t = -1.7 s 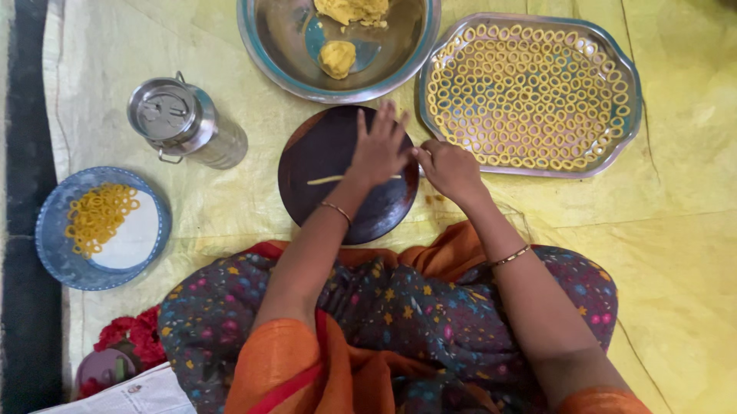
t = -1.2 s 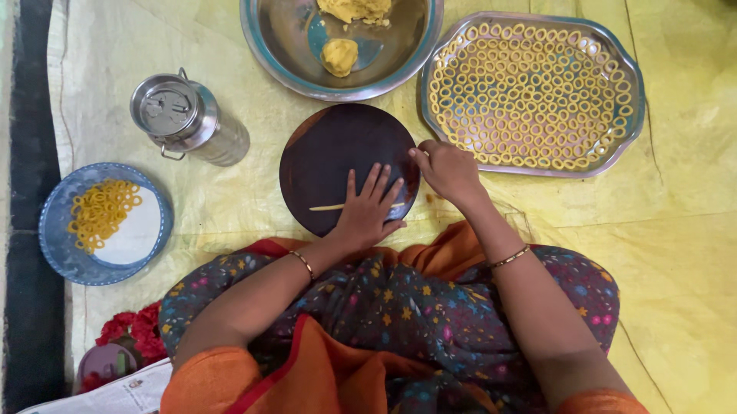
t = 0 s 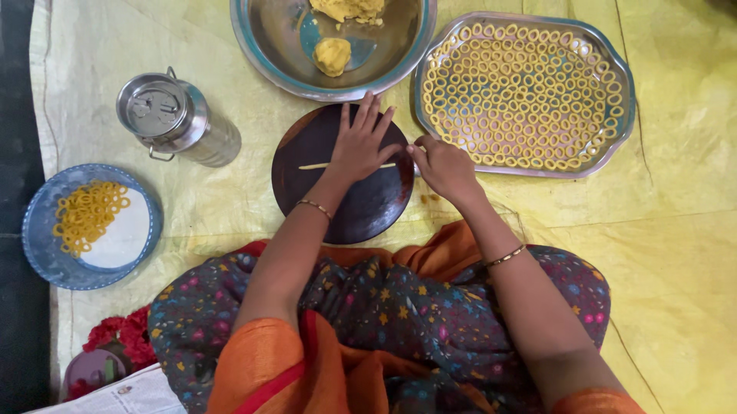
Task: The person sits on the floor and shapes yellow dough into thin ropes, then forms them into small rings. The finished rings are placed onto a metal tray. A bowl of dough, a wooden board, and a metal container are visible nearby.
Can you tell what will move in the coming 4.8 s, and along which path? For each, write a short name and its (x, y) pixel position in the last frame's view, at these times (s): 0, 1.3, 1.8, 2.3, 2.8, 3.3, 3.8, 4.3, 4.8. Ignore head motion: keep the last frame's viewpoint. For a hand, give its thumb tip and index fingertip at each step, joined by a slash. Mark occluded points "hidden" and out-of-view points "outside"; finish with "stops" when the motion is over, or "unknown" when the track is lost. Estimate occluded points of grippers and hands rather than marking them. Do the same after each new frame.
thin yellow dough rope: (347, 166) (354, 190) (349, 176) (351, 164) (351, 203) (350, 172) (347, 167) (352, 190) (343, 164)
left hand: (399, 149)/(390, 108) (374, 201)/(362, 157) (371, 181)/(359, 138) (363, 135)/(345, 101) (354, 228)/(350, 182) (362, 160)/(349, 117) (356, 141)/(332, 104) (379, 204)/(364, 157) (382, 146)/(362, 105)
right hand: (408, 148)/(419, 148) (401, 164)/(410, 161) (400, 163)/(409, 162) (402, 162)/(413, 163) (397, 169)/(402, 163) (398, 167)/(404, 164) (399, 168)/(404, 164) (399, 165)/(405, 163) (403, 154)/(408, 155)

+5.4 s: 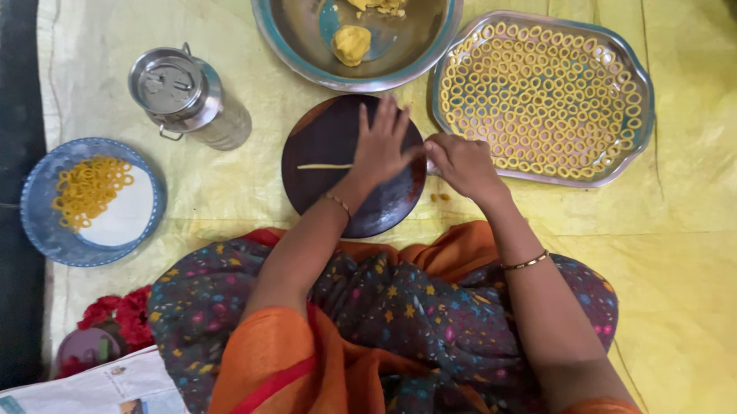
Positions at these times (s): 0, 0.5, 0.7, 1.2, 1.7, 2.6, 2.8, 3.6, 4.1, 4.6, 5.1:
thin yellow dough rope: (351, 167) (357, 191) (355, 172) (361, 195) (360, 165) (362, 181) (363, 201) (366, 203) (361, 175) (365, 196) (363, 180)
left hand: (425, 149)/(408, 105) (431, 222)/(436, 175) (434, 168)/(430, 123) (431, 238)/(447, 194) (415, 139)/(406, 97) (400, 167)/(389, 125) (401, 218)/(399, 173) (383, 218)/(378, 174) (363, 154)/(351, 113) (368, 189)/(354, 146) (357, 178)/(349, 134)
right hand: (431, 146)/(430, 149) (427, 147)/(427, 146) (427, 148)/(427, 143) (428, 148)/(428, 146) (428, 148)/(428, 148) (427, 150)/(428, 149) (427, 152)/(428, 152) (427, 157)/(427, 154) (428, 156)/(431, 154) (424, 165)/(425, 153) (420, 174)/(428, 161)

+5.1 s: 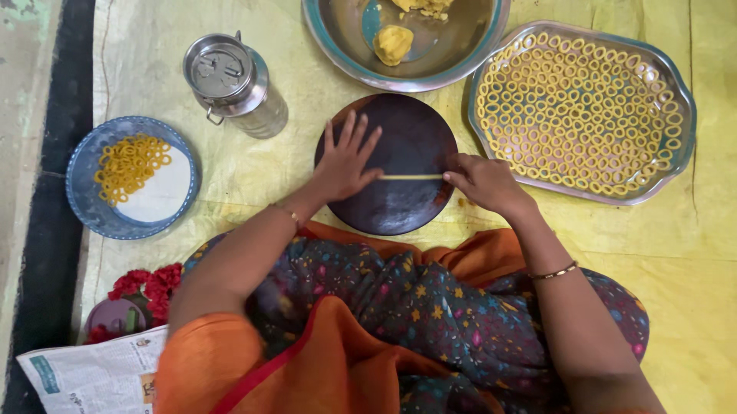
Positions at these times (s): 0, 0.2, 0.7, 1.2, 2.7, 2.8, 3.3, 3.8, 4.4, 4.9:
thin yellow dough rope: (387, 177) (386, 193) (384, 161) (389, 172) (381, 165) (379, 166) (380, 184) (378, 163) (381, 158) (383, 178)
left hand: (382, 175)/(378, 131) (377, 206)/(380, 163) (380, 151)/(371, 109) (393, 165)/(382, 124) (432, 152)/(407, 109) (435, 145)/(408, 105) (450, 217)/(445, 163) (466, 169)/(460, 120) (472, 148)/(468, 103) (466, 208)/(476, 163)
right hand: (445, 175)/(453, 163) (445, 179)/(451, 166) (447, 170)/(449, 165) (446, 168)/(446, 162) (448, 159)/(447, 159) (453, 154)/(452, 158) (475, 138)/(473, 146) (479, 133)/(475, 148) (478, 132)/(474, 138) (477, 132)/(474, 134)

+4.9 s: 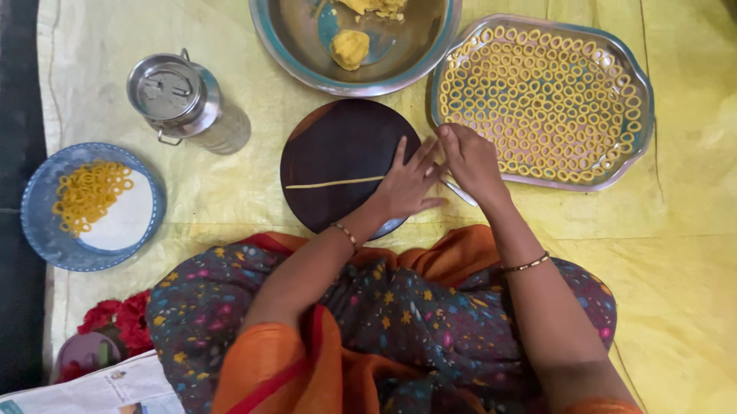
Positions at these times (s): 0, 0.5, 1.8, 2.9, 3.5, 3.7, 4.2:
thin yellow dough rope: (357, 181) (353, 176) (351, 166) (356, 183) (355, 177) (351, 197) (350, 168)
left hand: (444, 203)/(449, 158) (421, 180)/(416, 137) (438, 190)/(417, 146) (360, 205)/(352, 159) (342, 172)/(341, 130) (342, 211)/(345, 166) (340, 151)/(326, 106)
right hand: (443, 128)/(442, 129) (436, 131)/(435, 132) (445, 124)/(445, 132) (436, 143)/(440, 142) (430, 150)/(431, 152) (424, 154)/(426, 157) (422, 154)/(423, 157)

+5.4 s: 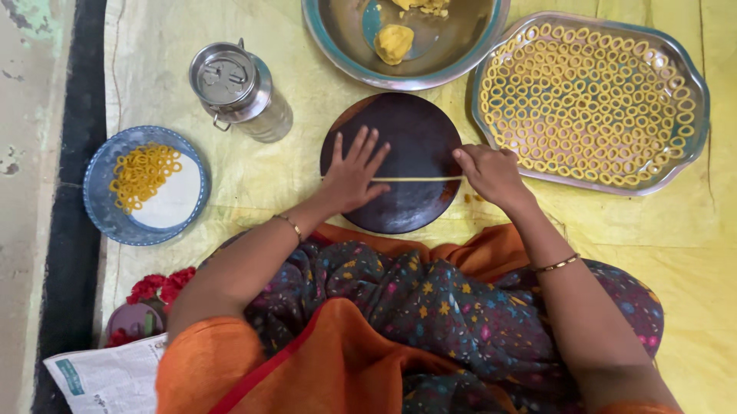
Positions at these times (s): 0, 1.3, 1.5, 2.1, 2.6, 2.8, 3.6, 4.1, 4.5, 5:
thin yellow dough rope: (393, 179) (391, 148) (391, 172) (393, 171) (392, 173) (392, 170) (373, 171) (371, 173) (354, 177) (348, 177)
left hand: (388, 190)/(385, 145) (420, 128)/(399, 92) (427, 189)/(421, 142) (389, 147)/(364, 115) (355, 161)/(347, 172) (378, 157)/(374, 160) (408, 167)/(414, 154) (409, 166)/(410, 163) (405, 157)/(409, 157) (407, 159)/(413, 156)
right hand: (457, 153)/(459, 155) (457, 151)/(458, 152) (457, 151)/(458, 153) (465, 152)/(466, 155) (458, 165)/(459, 153) (458, 163)/(457, 150) (439, 160)/(441, 152) (445, 159)/(443, 152) (431, 169)/(430, 159) (420, 168)/(423, 154)

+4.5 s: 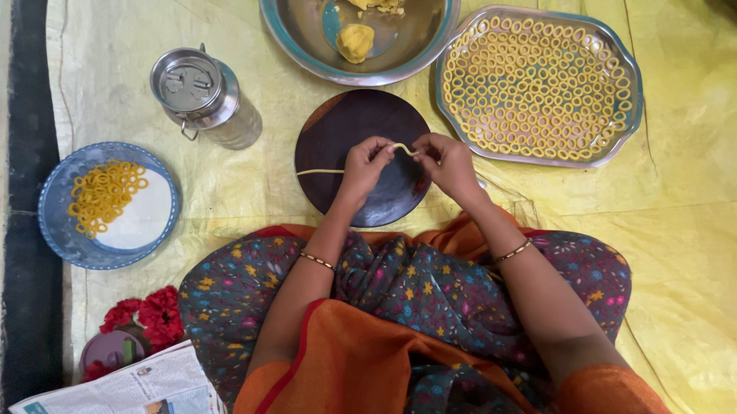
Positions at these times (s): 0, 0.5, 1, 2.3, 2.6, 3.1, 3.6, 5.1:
small yellow dough ring: hidden (402, 151) (405, 152) (400, 167) (412, 154) (405, 159) (402, 158) (386, 147)
right hand: (419, 157)/(418, 148) (409, 158)/(411, 144) (408, 158)/(414, 145) (401, 165)/(399, 160) (414, 151)/(413, 144) (414, 152)/(411, 142) (410, 155)/(410, 141) (408, 155)/(410, 144)

